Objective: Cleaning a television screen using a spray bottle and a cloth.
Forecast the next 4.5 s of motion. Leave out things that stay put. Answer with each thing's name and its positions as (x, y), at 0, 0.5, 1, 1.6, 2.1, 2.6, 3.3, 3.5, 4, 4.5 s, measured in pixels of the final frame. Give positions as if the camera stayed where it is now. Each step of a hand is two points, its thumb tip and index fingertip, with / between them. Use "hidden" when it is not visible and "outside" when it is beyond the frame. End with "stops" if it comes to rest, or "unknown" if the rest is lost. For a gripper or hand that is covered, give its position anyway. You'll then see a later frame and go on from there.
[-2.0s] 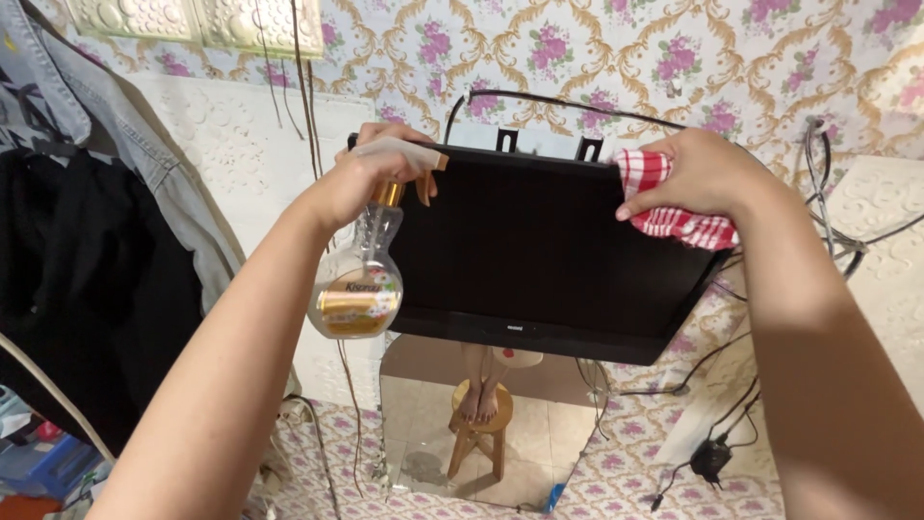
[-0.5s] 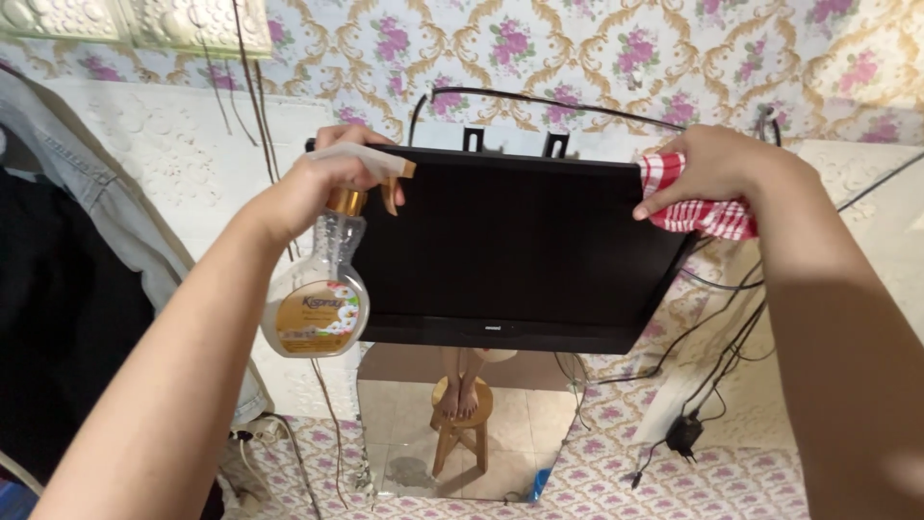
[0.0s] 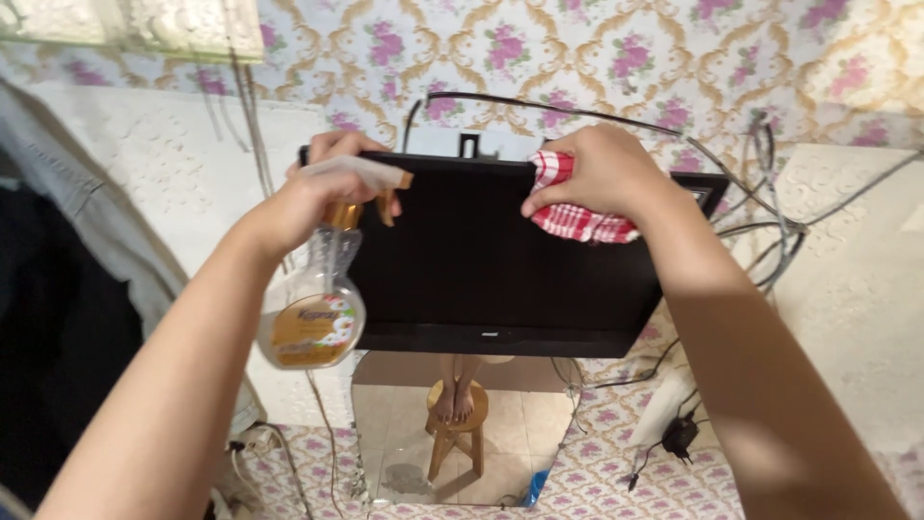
clear spray bottle with gold collar: (321, 282) (332, 272) (334, 273) (337, 271) (348, 266) (464, 262) (462, 266) stops
red and white checked cloth: (575, 202) (713, 184) (649, 301) (688, 250) (649, 304) (699, 175) (650, 300) (633, 325) (701, 179) (650, 300)
left hand: (364, 198)/(394, 181) (365, 189)/(398, 168) (363, 186)/(396, 171) (365, 185)/(391, 163) (392, 177)/(426, 167) (528, 182)/(543, 197) (521, 192)/(535, 205) (521, 185)/(535, 197) (522, 200)/(531, 195) (522, 200)/(531, 199)
right hand: (527, 216)/(558, 190) (656, 191)/(714, 158) (595, 313)/(626, 288) (653, 238)/(696, 230) (622, 293)/(646, 290) (674, 176)/(690, 171) (627, 284)/(637, 288) (616, 307)/(630, 306) (674, 182)/(696, 179) (633, 286)/(642, 288)

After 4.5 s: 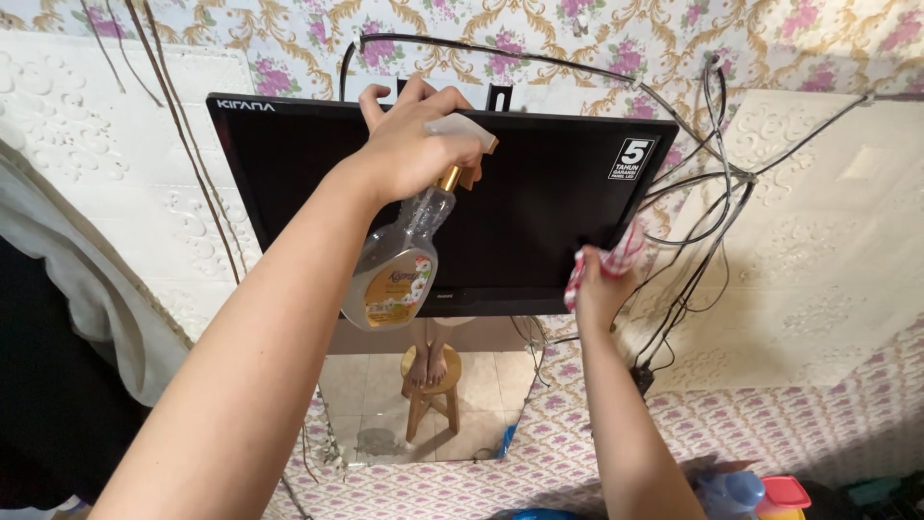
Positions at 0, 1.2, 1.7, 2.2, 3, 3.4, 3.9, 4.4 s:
red and white checked cloth: (606, 260) (627, 235) (604, 257) (642, 192) (590, 294) (485, 289) (302, 273) (463, 285)
right hand: (589, 247)/(599, 248) (604, 222)/(635, 223) (580, 243)/(605, 244) (612, 172)/(639, 168) (545, 285)/(598, 289) (423, 314)/(463, 281) (365, 318)/(374, 288) (422, 320)/(426, 298)

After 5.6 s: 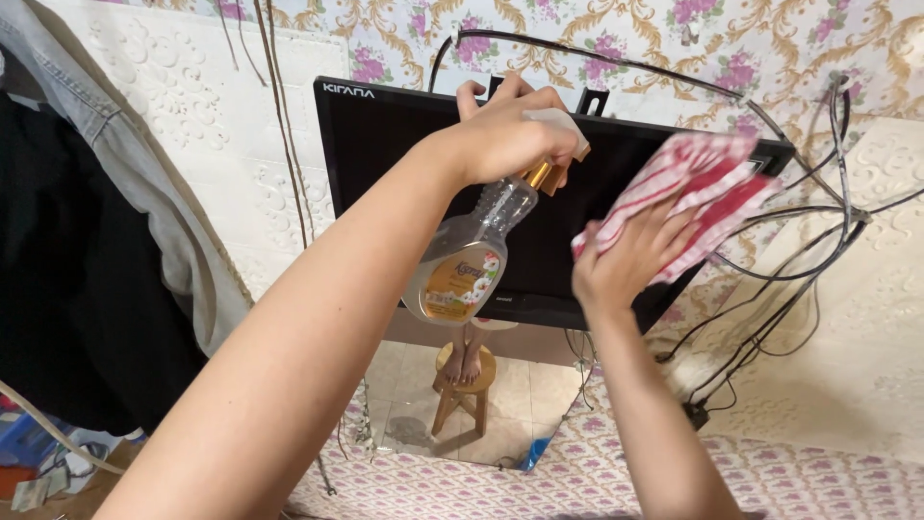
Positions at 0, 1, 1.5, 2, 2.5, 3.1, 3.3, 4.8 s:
clear spray bottle with gold collar: (481, 237) (488, 242) (492, 241) (497, 237) (491, 232) (474, 227) (395, 220) (357, 213)
red and white checked cloth: (681, 205) (689, 138) (602, 241) (615, 227) (637, 164) (566, 269) (579, 222) (501, 142)
left hand: (563, 167)/(564, 175) (568, 170)/(570, 180) (565, 166)/(561, 177) (573, 165)/(570, 171) (565, 156)/(559, 167) (570, 130)/(566, 130) (484, 113)/(490, 111) (392, 99)/(429, 99)
right hand: (595, 221)/(665, 190) (590, 159)/(664, 112) (531, 263)/(577, 231) (515, 236)/(595, 210) (533, 180)/(612, 143) (511, 299)/(543, 272) (511, 247)/(555, 213) (417, 188)/(464, 117)

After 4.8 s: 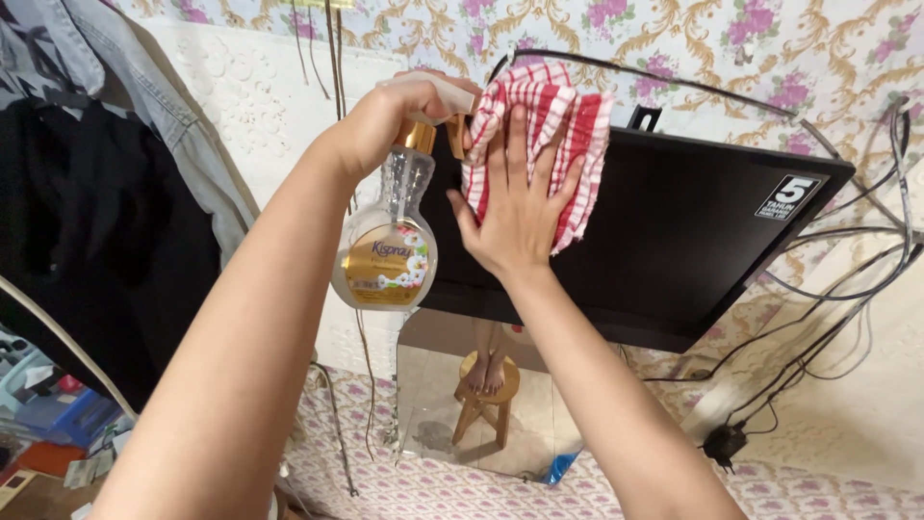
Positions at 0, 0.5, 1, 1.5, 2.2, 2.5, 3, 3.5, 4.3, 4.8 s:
clear spray bottle with gold collar: (396, 214) (403, 347) (476, 341) (516, 339) (703, 120) (670, 151) (660, 156) (646, 154) (641, 157) (639, 157)
red and white checked cloth: (537, 152) (485, 226) (498, 139) (492, 152) (506, 137) (506, 122) (472, 242) (429, 100) (445, 158) (554, 246)
left hand: (436, 107)/(471, 108) (451, 259)/(471, 234) (490, 260)/(533, 232) (531, 248)/(506, 170) (546, 196)/(506, 121) (554, 175)/(506, 87) (508, 286)/(475, 226) (484, 127)/(414, 54) (495, 174)/(420, 131) (577, 289)/(571, 230)
right hand: (452, 193)/(502, 127) (454, 266)/(457, 229) (501, 210)/(506, 162) (490, 329)/(566, 221) (678, 53)/(640, 30) (647, 99)/(618, 73) (631, 105)/(608, 80) (620, 107)/(601, 80) stops

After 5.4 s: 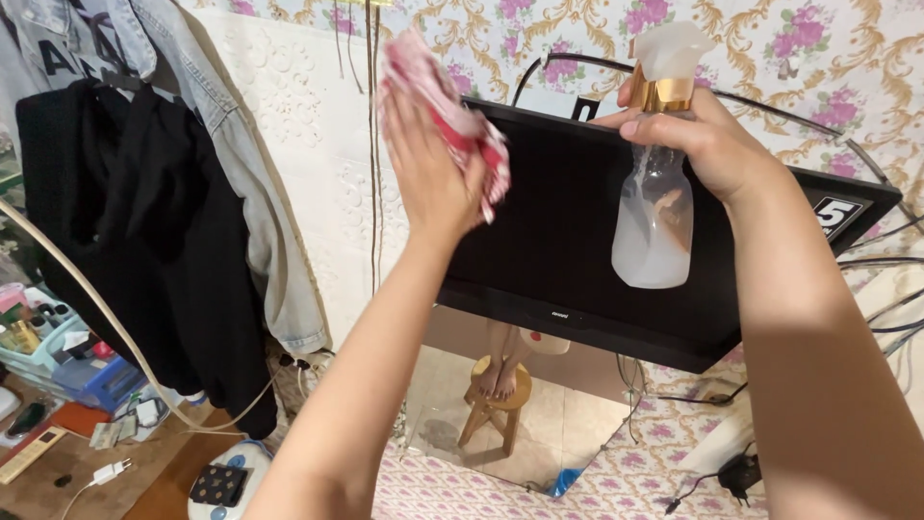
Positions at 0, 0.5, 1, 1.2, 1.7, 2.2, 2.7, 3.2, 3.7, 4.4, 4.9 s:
clear spray bottle with gold collar: (655, 176) (653, 176) (654, 174) (656, 174) (656, 179) (651, 182) (655, 183) (659, 183) (668, 178) stops
red and white checked cloth: (445, 124) (425, 233) (431, 194) (441, 97) (425, 198) (427, 272) (549, 302) (518, 298) (503, 145) (498, 119) (541, 141)
left hand: (478, 142)/(412, 92) (424, 220)/(420, 215) (432, 179)/(427, 176) (445, 92)/(423, 83) (424, 187)/(429, 188) (441, 271)/(413, 245) (580, 337)/(548, 291) (544, 329)/(515, 283) (550, 183)/(501, 113) (520, 89)/(465, 115) (560, 103)/(512, 116)
right hand: (635, 135)/(624, 104) (632, 134)/(624, 101) (634, 130)/(628, 101) (635, 133)/(629, 103) (635, 138)/(629, 105) (628, 143)/(624, 109) (633, 138)/(629, 105) (635, 141)/(633, 108) (650, 131)/(642, 97) (662, 130)/(650, 88) (653, 131)/(648, 100)

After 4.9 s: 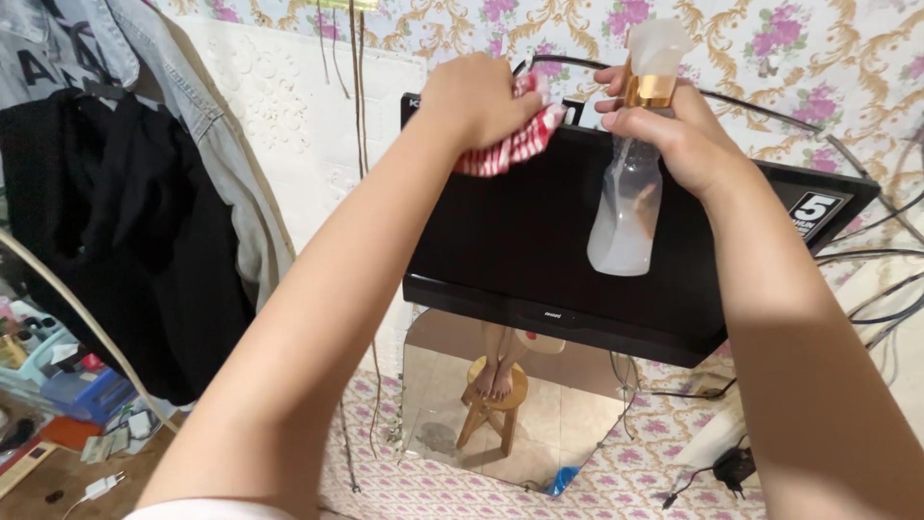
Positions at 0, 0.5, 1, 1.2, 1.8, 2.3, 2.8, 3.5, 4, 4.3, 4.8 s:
clear spray bottle with gold collar: (632, 168) (630, 167) (626, 168) (622, 169) (618, 172) (622, 176) (621, 181) (620, 181) (620, 184) (606, 179) (563, 182)
red and white checked cloth: (514, 136) (410, 130) (412, 270) (420, 172) (410, 247) (594, 325) (534, 316) (525, 139) (437, 92) (412, 85) (416, 197)
left hand: (530, 98)/(485, 112) (424, 140)/(389, 119) (409, 260)/(401, 247) (420, 158)/(398, 149) (460, 271)/(410, 233) (558, 347)/(595, 317) (498, 336)/(536, 313) (555, 105)/(520, 91) (456, 71)/(427, 100) (385, 97)/(404, 111) (407, 196)/(411, 175)
right hand: (615, 122)/(610, 93) (613, 123)/(608, 92) (604, 126)/(598, 96) (600, 129)/(593, 103) (596, 130)/(582, 103) (596, 135)/(586, 108) (596, 141)/(585, 113) (594, 138)/(591, 105) (592, 144)/(588, 110) (581, 141)/(581, 108) (519, 153)/(540, 132)

